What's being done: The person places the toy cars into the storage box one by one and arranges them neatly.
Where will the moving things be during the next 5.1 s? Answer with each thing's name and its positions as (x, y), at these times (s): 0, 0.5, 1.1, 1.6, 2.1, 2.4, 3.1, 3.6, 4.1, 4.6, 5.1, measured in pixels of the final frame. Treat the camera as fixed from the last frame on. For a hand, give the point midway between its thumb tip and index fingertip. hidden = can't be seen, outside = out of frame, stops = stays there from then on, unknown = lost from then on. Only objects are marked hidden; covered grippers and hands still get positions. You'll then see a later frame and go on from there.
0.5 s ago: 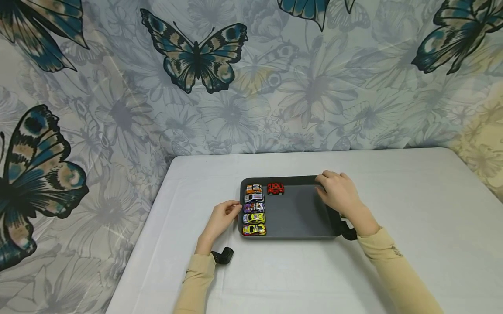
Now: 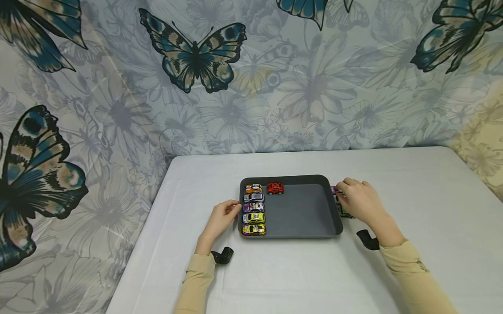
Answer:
lime green toy car: (346, 214) (346, 214) (350, 211) (350, 212) (350, 211) (350, 211) (353, 197) (339, 187) (318, 186) (300, 189) (289, 191)
right hand: (345, 193) (352, 205) (355, 210) (357, 212) (357, 212) (357, 212) (363, 200) (349, 190) (329, 188) (310, 192) (298, 194)

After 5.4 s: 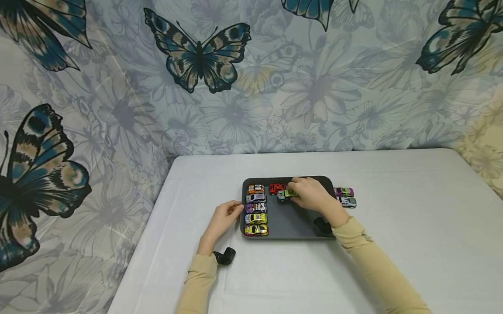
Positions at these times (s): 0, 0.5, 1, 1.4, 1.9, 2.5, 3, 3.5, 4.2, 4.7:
right hand: (297, 197) (292, 199) (291, 201) (290, 201) (290, 201) (290, 201) (295, 198) (307, 191) (342, 188) (352, 195)

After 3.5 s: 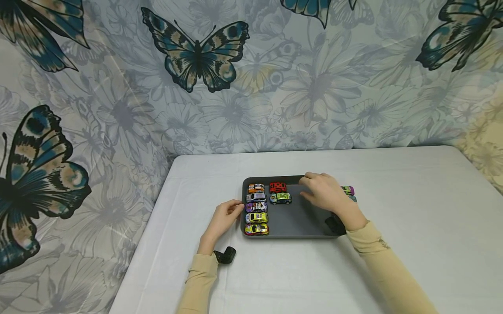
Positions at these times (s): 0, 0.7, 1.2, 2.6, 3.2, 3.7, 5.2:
silver toy car: (353, 199) (353, 199) (353, 199) (347, 200) (347, 200) (348, 199) (324, 186)
right hand: (307, 190) (342, 187) (352, 194) (354, 201) (355, 201) (357, 200) (335, 188)

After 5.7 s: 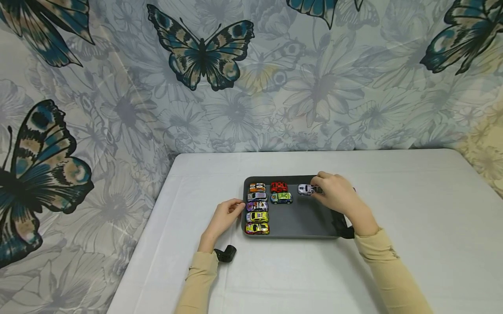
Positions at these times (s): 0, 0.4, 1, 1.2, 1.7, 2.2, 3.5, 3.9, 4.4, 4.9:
silver toy car: (310, 189) (298, 194) (286, 201) (284, 203) (281, 205) stops
right hand: (319, 191) (307, 196) (295, 204) (294, 206) (291, 208) (291, 209) (292, 210) (291, 209) (302, 195) (328, 186)

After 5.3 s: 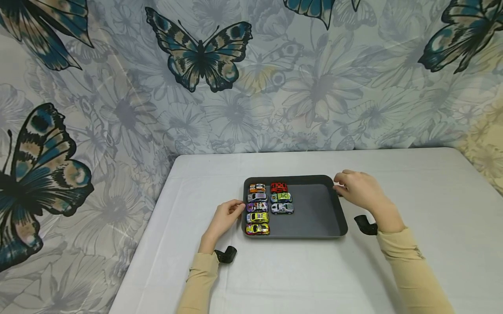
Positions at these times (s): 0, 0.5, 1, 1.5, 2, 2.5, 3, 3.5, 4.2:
purple and green toy car: (345, 191) (345, 191) (346, 190) (345, 190) (346, 190) (346, 190) (347, 186) (345, 183) (325, 190)
right hand: (343, 187) (352, 190) (354, 192) (353, 192) (353, 192) (356, 192) (358, 188) (355, 186) (335, 193)

